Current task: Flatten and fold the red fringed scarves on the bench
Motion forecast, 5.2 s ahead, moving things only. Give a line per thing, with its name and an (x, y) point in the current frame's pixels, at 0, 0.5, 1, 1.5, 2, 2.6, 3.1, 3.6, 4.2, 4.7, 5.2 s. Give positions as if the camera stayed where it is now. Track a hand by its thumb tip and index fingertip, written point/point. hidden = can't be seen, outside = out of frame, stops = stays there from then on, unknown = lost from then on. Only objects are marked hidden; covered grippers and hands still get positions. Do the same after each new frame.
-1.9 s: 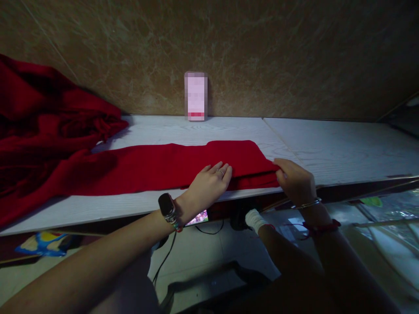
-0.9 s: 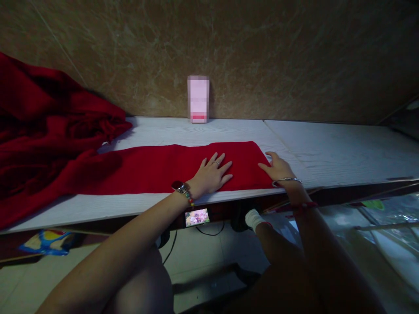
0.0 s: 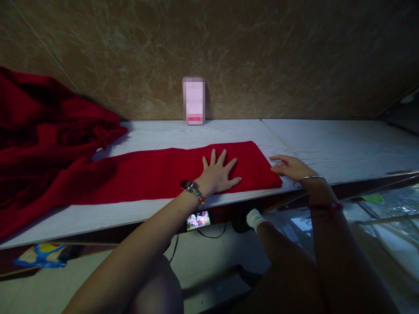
red fringed scarf: (164, 174) (164, 174) (166, 173) (168, 174) (169, 171) (169, 170) (169, 169) (167, 168) (165, 166) stops
left hand: (239, 179)/(234, 160) (236, 167)/(226, 153) (231, 165)/(222, 153) (230, 165)/(222, 154) (236, 174)/(227, 158) (230, 158)/(226, 149) (222, 155)/(218, 146) (222, 157)/(220, 150) (228, 165)/(224, 153) unknown
right hand: (269, 169)/(264, 160) (248, 148)/(248, 141) (254, 139)/(246, 131) (245, 142)/(241, 140) (256, 146)/(250, 145) (239, 151)/(233, 143) (250, 155)/(250, 149) (241, 161)/(242, 150) (235, 164)/(231, 153) (256, 161)/(253, 153) (236, 151)/(232, 142)

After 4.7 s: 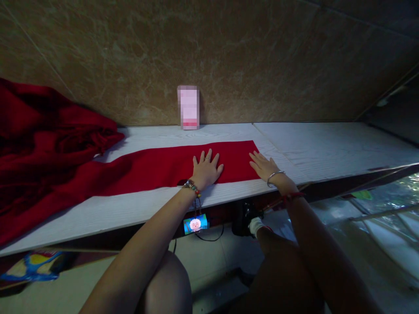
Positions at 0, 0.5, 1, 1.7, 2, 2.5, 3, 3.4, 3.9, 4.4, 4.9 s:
right hand: (249, 162)/(246, 155) (230, 154)/(227, 145) (238, 153)/(237, 146) (221, 155)/(218, 147) (242, 150)/(242, 144) (230, 148)/(234, 138) (236, 156)/(237, 149) (246, 159)/(248, 148) (239, 168)/(237, 158) (245, 158)/(246, 148) (248, 162)/(249, 154)

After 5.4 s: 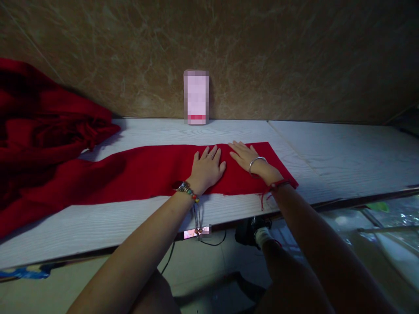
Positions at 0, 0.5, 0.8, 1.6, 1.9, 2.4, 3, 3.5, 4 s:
red fringed scarf: (162, 170) (164, 171) (162, 170) (187, 166) (189, 165) (188, 169) (189, 161) (190, 167) (191, 164)
left hand: (224, 162)/(219, 150) (225, 161)/(220, 150) (222, 163)/(217, 152) (229, 172)/(225, 161) (228, 174)/(224, 164) (168, 185)/(171, 164) (126, 166)/(151, 157) (157, 179)/(173, 173) (167, 175)/(173, 174)
right hand: (231, 153)/(227, 145) (264, 151)/(267, 141) (239, 171)/(238, 158) (283, 164)/(280, 153) (285, 162)/(282, 154) (216, 187)/(208, 176) (231, 172)/(217, 166) (231, 179)/(218, 168) (224, 183)/(214, 180)

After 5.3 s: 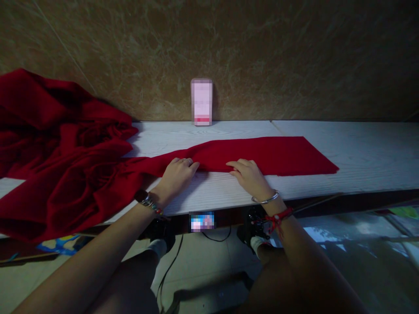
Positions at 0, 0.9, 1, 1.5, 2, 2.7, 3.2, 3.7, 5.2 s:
left hand: (191, 168)/(196, 167) (196, 167)/(201, 164) (196, 166)/(201, 165) (196, 166)/(203, 161) (197, 166)/(206, 160) (201, 165)/(202, 166) (202, 166)/(202, 168) (201, 166)/(203, 167) (208, 171)/(208, 171)
right hand: (230, 170)/(223, 166) (230, 172)/(222, 167) (228, 172)/(220, 167) (225, 169)/(221, 161) (226, 169)/(221, 167) (219, 166)/(221, 167) (223, 166)/(222, 169) (227, 166)/(222, 171) (227, 169)/(226, 171)

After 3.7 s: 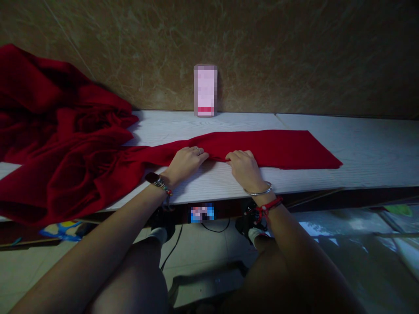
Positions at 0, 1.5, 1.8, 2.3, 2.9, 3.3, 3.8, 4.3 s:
left hand: (203, 157)/(205, 159) (210, 162)/(210, 163) (212, 162)/(212, 162) (212, 161)/(211, 162) (216, 163)/(214, 164) stops
right hand: (230, 158)/(224, 163) (230, 161)/(228, 163) (230, 160)/(228, 163) (230, 160)/(228, 162) (237, 162)/(230, 165) (236, 162)/(230, 163) (237, 163)/(232, 167) (236, 163)/(232, 167)

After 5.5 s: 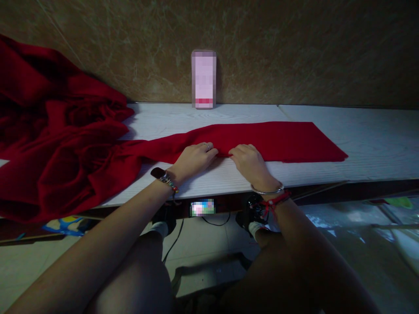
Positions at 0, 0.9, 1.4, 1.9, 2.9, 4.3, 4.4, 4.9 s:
red fringed scarf: (199, 138) (199, 138) (200, 140) (200, 136) (201, 151) (200, 146) stops
left hand: (216, 156)/(213, 155) (217, 159)/(215, 158) (212, 162)/(217, 160) (231, 154)/(236, 151) (220, 141)/(224, 140) (191, 137)/(191, 134) (190, 134)/(190, 132) (188, 127)/(187, 125)
right hand: (232, 155)/(228, 158) (243, 156)/(235, 160) (245, 162)/(234, 165) stops

